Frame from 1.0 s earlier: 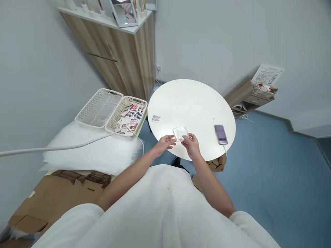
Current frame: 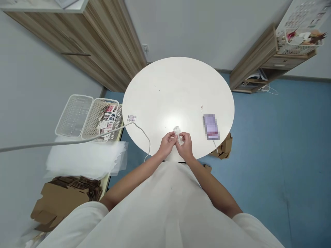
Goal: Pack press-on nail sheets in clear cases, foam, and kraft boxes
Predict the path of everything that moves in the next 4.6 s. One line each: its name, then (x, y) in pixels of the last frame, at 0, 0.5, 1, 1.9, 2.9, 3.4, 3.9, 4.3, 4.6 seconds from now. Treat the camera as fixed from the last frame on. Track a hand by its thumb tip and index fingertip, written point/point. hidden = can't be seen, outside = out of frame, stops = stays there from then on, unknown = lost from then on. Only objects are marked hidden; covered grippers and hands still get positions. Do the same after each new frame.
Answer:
clear plastic hinged case: (178, 135) (169, 134) (165, 138) (168, 132) (167, 136) (166, 137) (170, 137) (170, 135) (171, 128)
left hand: (177, 136)/(177, 133) (165, 132)/(168, 131) (162, 147)/(165, 129) (166, 141)/(167, 127) (160, 152)/(163, 134) (164, 148)/(165, 136) (169, 149)/(166, 137) (166, 149)/(166, 141) (167, 142)/(167, 135)
right hand: (176, 139)/(178, 136) (175, 138)/(178, 132) (171, 143)/(174, 140) (169, 141)/(171, 129) (171, 134)/(172, 132) (167, 146)/(172, 140) (170, 147)/(178, 141) (172, 149)/(175, 143) (173, 141)/(175, 135)

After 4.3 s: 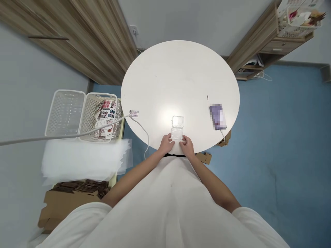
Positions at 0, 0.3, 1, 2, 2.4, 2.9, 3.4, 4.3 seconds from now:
clear plastic hinged case: (177, 129) (178, 121) stops
purple press-on nail sheet: (134, 114) (134, 114) (134, 114) (137, 114) (138, 116) (170, 129) (177, 127) (177, 125)
left hand: (174, 142)/(172, 134) (174, 136)/(174, 129) (168, 138)/(166, 130) (135, 121)/(133, 110) (136, 122)/(133, 111) (168, 134)/(168, 123) (174, 132)/(174, 122) (176, 130)/(171, 123)
right hand: (181, 142)/(182, 136) (181, 135)/(182, 128) (183, 138)/(186, 132) (142, 120)/(143, 110) (141, 123)/(142, 109) (172, 134)/(176, 121) (180, 133)/(180, 121) (180, 132)/(182, 121)

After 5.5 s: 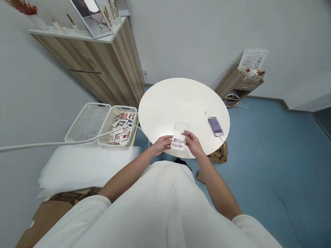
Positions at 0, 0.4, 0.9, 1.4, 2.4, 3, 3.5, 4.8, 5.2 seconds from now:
clear plastic hinged case: (179, 137) (180, 141) (185, 137) (197, 134) (199, 132) (187, 132) (157, 126) (148, 121) (148, 121)
purple press-on nail sheet: (178, 143) (180, 142) (185, 137) (196, 134) (199, 132) (187, 132) (158, 126) (148, 121) (148, 121)
left hand: (173, 141)/(175, 139) (175, 139)/(176, 137) (180, 136)/(180, 134) (193, 137)/(190, 134) (198, 136)/(195, 135) (184, 137)/(181, 131) (156, 131)/(153, 126) (146, 129)/(144, 122) (146, 130)/(143, 122)
right hand: (185, 137)/(184, 132) (187, 139)/(185, 135) (193, 140)/(192, 136) (202, 137)/(201, 134) (203, 135)/(202, 131) (192, 135)/(192, 131) (159, 131)/(163, 124) (149, 127)/(154, 121) (148, 126)/(155, 119)

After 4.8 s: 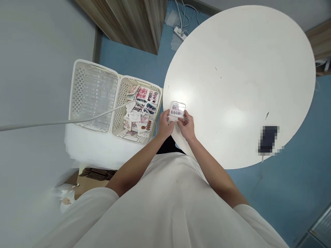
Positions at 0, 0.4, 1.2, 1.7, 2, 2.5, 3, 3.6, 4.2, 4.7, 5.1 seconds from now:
white foam wrapping sheet: (101, 148) (101, 148) (101, 148) (101, 148) (101, 148) (101, 146) (96, 147) (105, 152) (128, 160) (179, 149) (211, 140)
left hand: (172, 122)/(170, 110) (172, 122)/(169, 109) (166, 160)/(160, 152) (129, 186)/(122, 181) (130, 171)/(126, 165) (127, 150)/(126, 145) (120, 151)/(124, 151) (119, 158)/(121, 154) (135, 166)/(128, 159) (173, 154)/(160, 141) (198, 141)/(196, 130)
right hand: (178, 121)/(185, 109) (177, 122)/(187, 108) (189, 161)/(187, 147) (144, 177)/(141, 170) (141, 167)/(138, 159) (132, 147)/(125, 135) (131, 159)/(120, 155) (122, 150)/(115, 145) (140, 166)/(133, 159) (203, 156)/(201, 145) (231, 146)/(230, 138)

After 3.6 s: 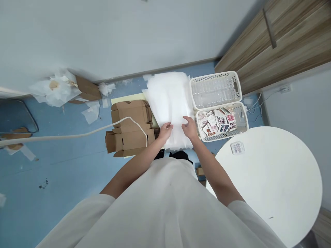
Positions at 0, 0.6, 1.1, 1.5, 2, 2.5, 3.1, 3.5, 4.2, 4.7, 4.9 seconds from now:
clear plastic hinged case: (237, 147) (237, 147) (237, 147) (237, 147) (237, 147) (237, 147) (237, 147) (237, 147) (238, 149) (241, 164) (245, 186)
purple press-on nail sheet: (237, 147) (237, 147) (237, 147) (237, 147) (237, 147) (237, 147) (237, 147) (237, 147) (239, 149) (241, 165) (246, 188)
white foam wrapping sheet: (173, 112) (187, 135) (216, 169) (230, 188) (233, 185) (231, 189) (237, 191) (236, 190) (236, 188) stops
left hand: (172, 125)/(172, 124) (178, 142)/(173, 132) (206, 166)/(205, 149) (224, 179)/(230, 171) (223, 178)/(230, 174) (221, 187)/(227, 183) (223, 185)/(231, 182) (223, 185)/(232, 182) (227, 148)/(232, 140) (227, 159)/(233, 155) (229, 179)/(236, 175)
right hand: (184, 125)/(183, 117) (203, 150)/(202, 141) (234, 193)/(238, 185) (239, 209)/(242, 202) (226, 203)/(233, 200) (221, 203)/(227, 199) (226, 202)/(231, 199) (228, 204)/(233, 200) (235, 156)/(236, 154) (231, 166)/(235, 162) (231, 188)/(235, 182)

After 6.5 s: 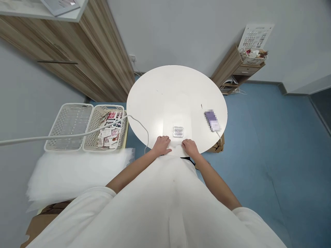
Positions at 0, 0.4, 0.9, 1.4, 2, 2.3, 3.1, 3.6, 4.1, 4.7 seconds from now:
left hand: (171, 149)/(171, 144) (167, 142)/(169, 144) (166, 137)/(166, 138) (165, 138)/(171, 135) (174, 142)/(175, 137) (176, 140)/(175, 136) (168, 128)/(167, 130) (165, 130)/(162, 132) (172, 136)/(173, 127) (172, 140)/(172, 136)
right hand: (183, 144)/(182, 145) (184, 153)/(185, 144) (187, 136)/(188, 141) (187, 138)/(184, 136) (179, 143)/(179, 139) (180, 140)/(179, 136) (182, 126)/(180, 128) (185, 127)/(185, 124) (179, 136)/(177, 130) (180, 140)/(179, 136)

